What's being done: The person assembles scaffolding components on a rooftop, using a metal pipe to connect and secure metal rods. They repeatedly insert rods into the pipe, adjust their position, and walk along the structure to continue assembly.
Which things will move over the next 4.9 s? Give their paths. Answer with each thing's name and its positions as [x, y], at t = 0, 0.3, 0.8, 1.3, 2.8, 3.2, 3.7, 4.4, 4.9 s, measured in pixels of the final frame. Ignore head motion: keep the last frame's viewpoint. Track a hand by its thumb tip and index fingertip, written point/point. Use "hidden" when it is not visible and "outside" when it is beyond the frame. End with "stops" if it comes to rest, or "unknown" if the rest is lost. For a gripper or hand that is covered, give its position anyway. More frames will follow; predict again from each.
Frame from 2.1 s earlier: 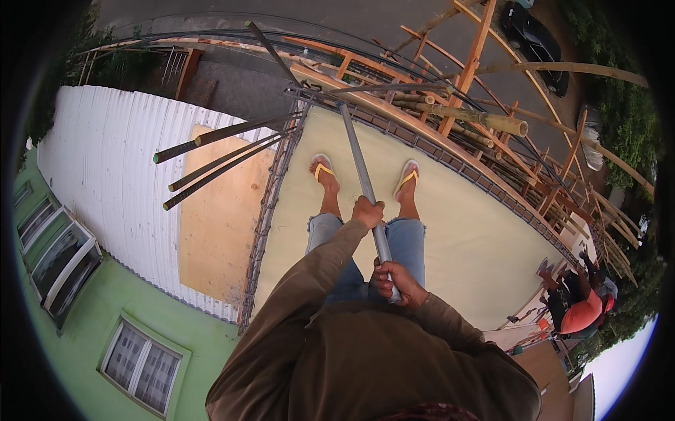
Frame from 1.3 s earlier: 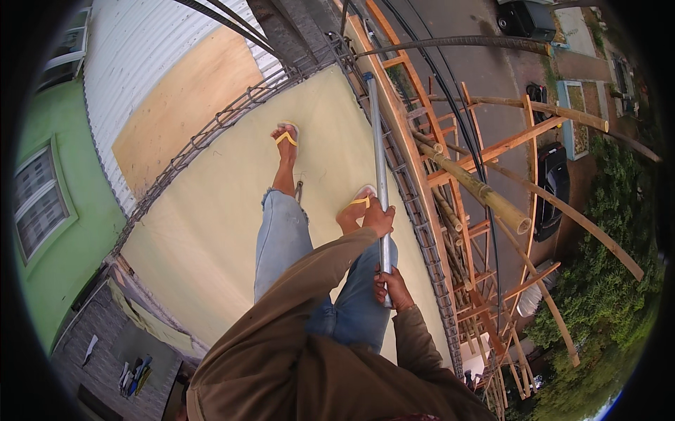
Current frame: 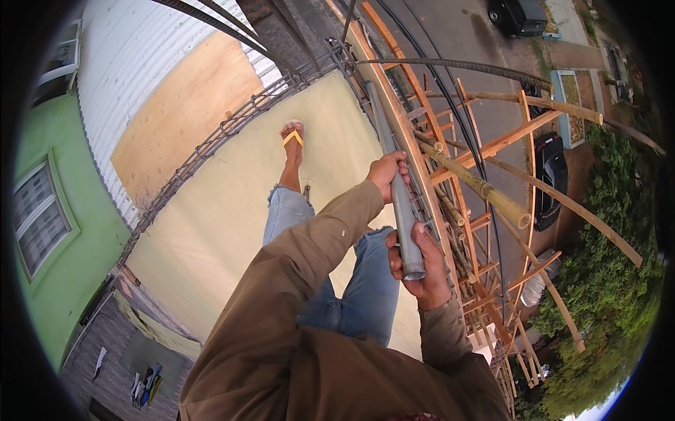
grey metal pipe (rebar bender): [395, 179] [399, 157] [380, 111] [352, 58] [369, 105] [332, 135] [326, 135] [324, 111] [334, 126]
single steel rebar rod: [459, 64] [459, 64] [459, 64] [459, 64] [459, 64] [459, 64] [418, 11] outside outside
left hand: [404, 153]/[403, 158] [402, 130]/[402, 135] [361, 133]/[358, 125] [348, 74]/[342, 72] [376, 155]/[386, 135] [333, 177]/[335, 167] [327, 170]/[328, 165] [324, 150]/[322, 144] [338, 163]/[341, 155]
right hand: [421, 224]/[399, 218] [391, 229]/[425, 185] [355, 179]/[378, 180] [297, 61]/[318, 55] [339, 144]/[355, 148] [306, 224]/[341, 161] outside unknown

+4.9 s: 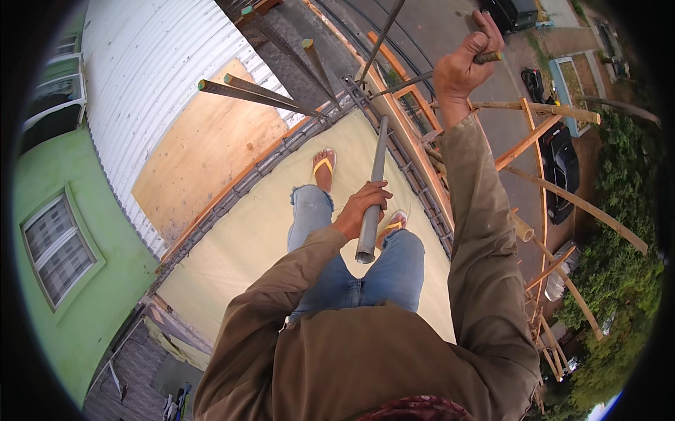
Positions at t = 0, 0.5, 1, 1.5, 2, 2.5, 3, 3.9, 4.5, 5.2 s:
grey metal pipe (rebar bender): [376, 184] [387, 200] [400, 210] [415, 197] [418, 185] [412, 167] [407, 160] [392, 164] stops
single steel rebar rod: [427, 76] [448, 96] [448, 96] hidden hidden hidden hidden hidden hidden [410, 59]
pair of steel rebar rods: [301, 61] [301, 61] [301, 61] [437, 70] [374, 30] [353, 30] [351, 27] [349, 21] [351, 5] [302, 53]
left hand: [380, 213]/[384, 208] [388, 240]/[397, 235] [342, 216]/[345, 207] [463, 93]/[446, 82] [405, 16]/[401, 35] [387, 14]/[388, 30] [396, 11]/[391, 28] [394, 1]/[388, 19] outside outside/[414, 11]
right hand: [478, 25]/[491, 19] [387, 200]/[383, 208] [392, 238]/[394, 241] [423, 255]/[427, 250] [435, 247]/[438, 243] [433, 224]/[435, 219] [430, 216]/[431, 209] [408, 223]/[409, 215] [404, 229]/[406, 225] [401, 235]/[403, 231]

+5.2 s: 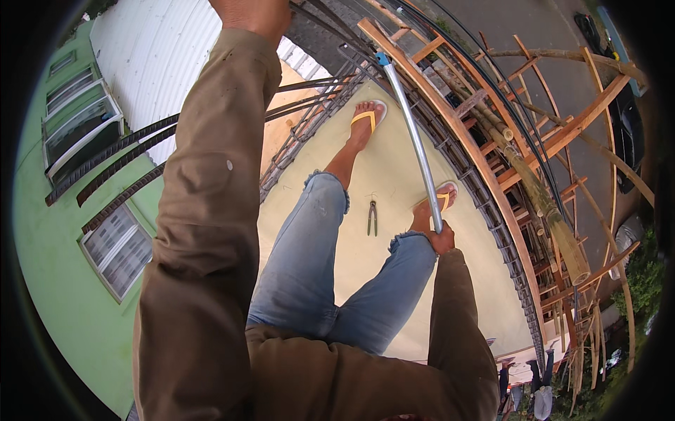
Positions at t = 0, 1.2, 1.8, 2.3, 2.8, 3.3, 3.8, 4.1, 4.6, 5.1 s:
grey metal pipe (rebar bender): [419, 145] [410, 147] [416, 152] [429, 175] [421, 214] [355, 197] [389, 197] [416, 205] [398, 204] [338, 166]
single steel rebar rod: [332, 19] [308, 2] outside [330, 11] [311, 5] outside outside outside outside outside
left hand: outside outside outside outside outside outside outside outside [415, 192]/[412, 201] [372, 144]/[376, 151]
right hand: [432, 236]/[436, 230] [420, 239]/[426, 233] [423, 238]/[427, 232] [436, 247]/[440, 246] [410, 253]/[426, 250] [337, 195]/[358, 190] [373, 218]/[402, 189] [403, 244]/[429, 216] [376, 234]/[394, 220] [300, 162]/[355, 149]

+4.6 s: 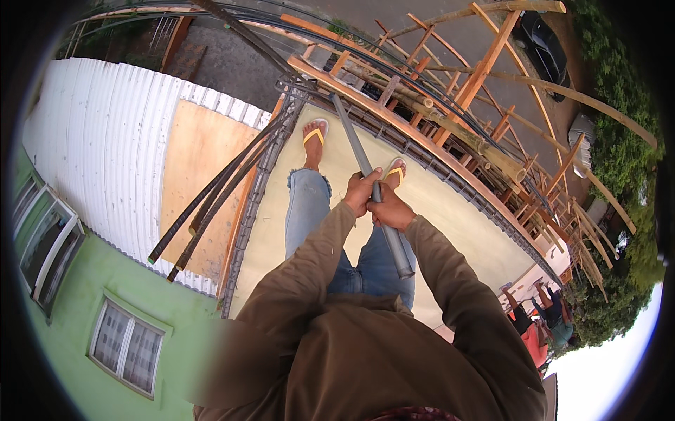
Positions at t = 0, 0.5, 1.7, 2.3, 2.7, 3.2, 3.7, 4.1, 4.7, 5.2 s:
grey metal pipe (rebar bender): [371, 181] [325, 171] [392, 188] [345, 186] [332, 179] [329, 178] [322, 176] [298, 151] [255, 123] [240, 81]
pair of steel rebar rods: [224, 179] [224, 179] [224, 179] [224, 179] [224, 179] [224, 179] [224, 179] [208, 193] [233, 194] [240, 194]
left hand: [378, 169]/[378, 177] [340, 149]/[342, 153] [407, 196]/[406, 206] [354, 163]/[353, 175] [342, 157]/[340, 168] [334, 153]/[336, 162] [269, 226]/[236, 215] [171, 217]/[171, 202] [192, 205]/[198, 220] [201, 219]/[214, 235]
right hand: [367, 204]/[373, 192] [310, 173]/[334, 155] [405, 260]/[413, 222] [372, 263]/[360, 231] [311, 242]/[325, 237] [304, 232]/[316, 230] [280, 222]/[293, 216] [244, 180]/[260, 174] [180, 165]/[181, 154] [153, 98]/[160, 91]

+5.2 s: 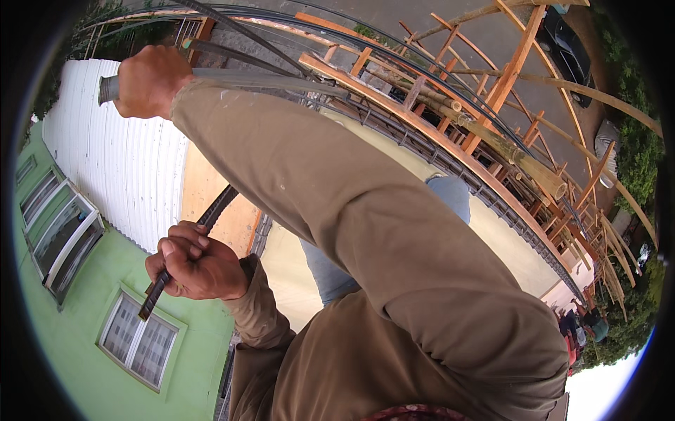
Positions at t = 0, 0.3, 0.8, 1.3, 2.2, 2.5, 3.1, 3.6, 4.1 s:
grey metal pipe (rebar bender): [227, 79] [226, 116] [205, 110] [211, 98] [202, 93] [228, 127] [328, 179] [389, 202] [361, 185]
pair of steel rebar rods: [211, 216] [179, 215] [190, 228] [184, 234] [185, 226] [192, 220] [193, 213] [188, 206] [186, 213]
left hand: [162, 246]/[179, 264] [136, 234]/[151, 233] [173, 252]/[193, 266] [153, 243]/[170, 259] [156, 236]/[170, 252] [152, 227]/[166, 245] [161, 219]/[171, 240] [142, 217]/[157, 242] [154, 206]/[167, 232]
right hand: [129, 103]/[139, 95] [141, 155]/[145, 144] [128, 143]/[133, 139] [119, 124]/[126, 116] [121, 121]/[127, 114] [153, 179]/[159, 167] [307, 263]/[326, 266] [382, 290]/[401, 292] [358, 244]/[383, 245]

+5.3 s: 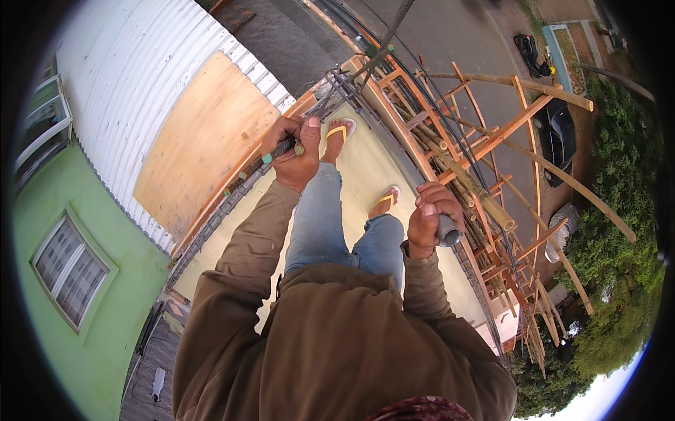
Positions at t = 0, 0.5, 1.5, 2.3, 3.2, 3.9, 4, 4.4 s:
grey metal pipe (rebar bender): [409, 168] [416, 214] [358, 106] [337, 78] [387, 149] [409, 179] [403, 179] [399, 148]
pair of steel rebar rods: [293, 139] [290, 122] [302, 138] [303, 147] [294, 125] [291, 132] stops
left hand: [310, 117]/[301, 136] [297, 94]/[290, 113] [329, 122]/[317, 138] [331, 133]/[325, 148] [321, 107]/[310, 127] [305, 105]/[298, 127] [305, 105]/[298, 127] [314, 109]/[304, 129]
right hand: [429, 205]/[433, 209] [413, 229]/[419, 231] [332, 82]/[348, 95] [287, 18]/[299, 25] [387, 133]/[397, 141] [406, 209]/[415, 211] [394, 209]/[404, 211] [397, 157]/[408, 160]

